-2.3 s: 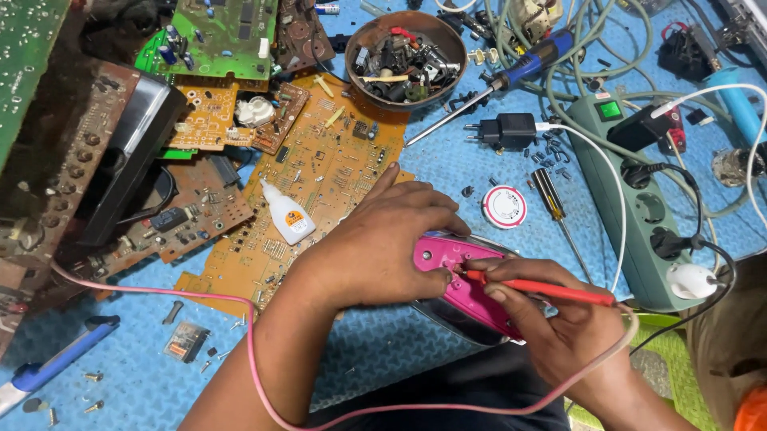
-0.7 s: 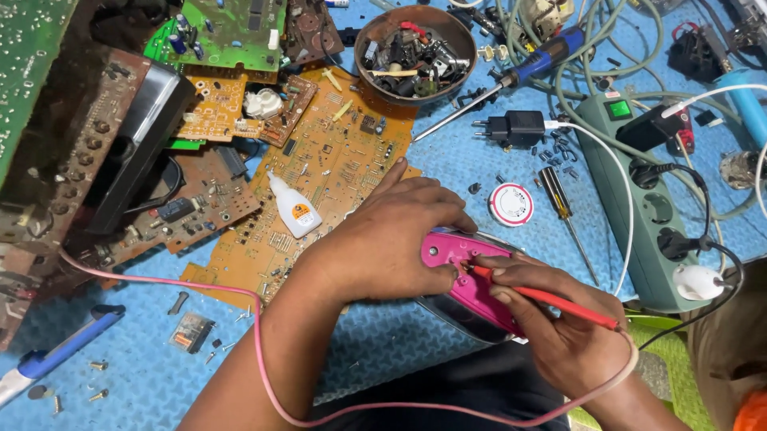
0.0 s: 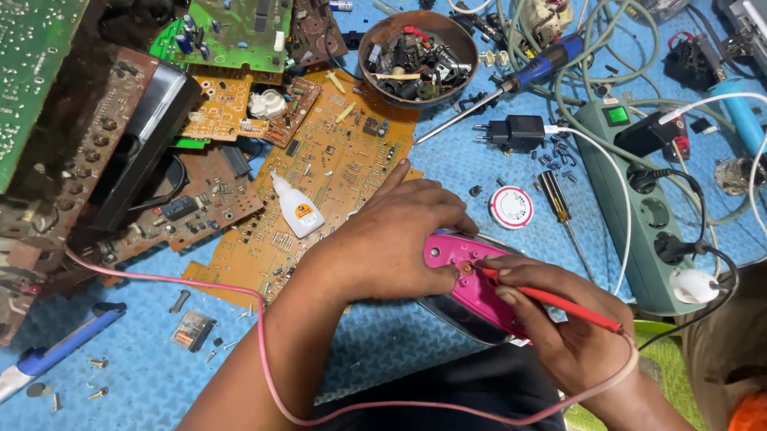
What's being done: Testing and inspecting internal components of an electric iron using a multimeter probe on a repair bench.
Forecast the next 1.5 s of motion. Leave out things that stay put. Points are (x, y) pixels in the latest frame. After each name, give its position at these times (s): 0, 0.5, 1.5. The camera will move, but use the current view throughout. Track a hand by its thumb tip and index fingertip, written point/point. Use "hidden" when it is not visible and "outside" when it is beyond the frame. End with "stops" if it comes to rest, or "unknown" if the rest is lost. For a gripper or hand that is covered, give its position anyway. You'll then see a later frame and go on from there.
red multimeter probe with pink lead: (552, 300) (542, 300) (399, 157)
left hand: (452, 279)/(471, 238) (452, 281)/(471, 237) (374, 103)/(396, 103)
right hand: (506, 293)/(502, 281) (505, 298)/(500, 281) (488, 167)/(480, 143)

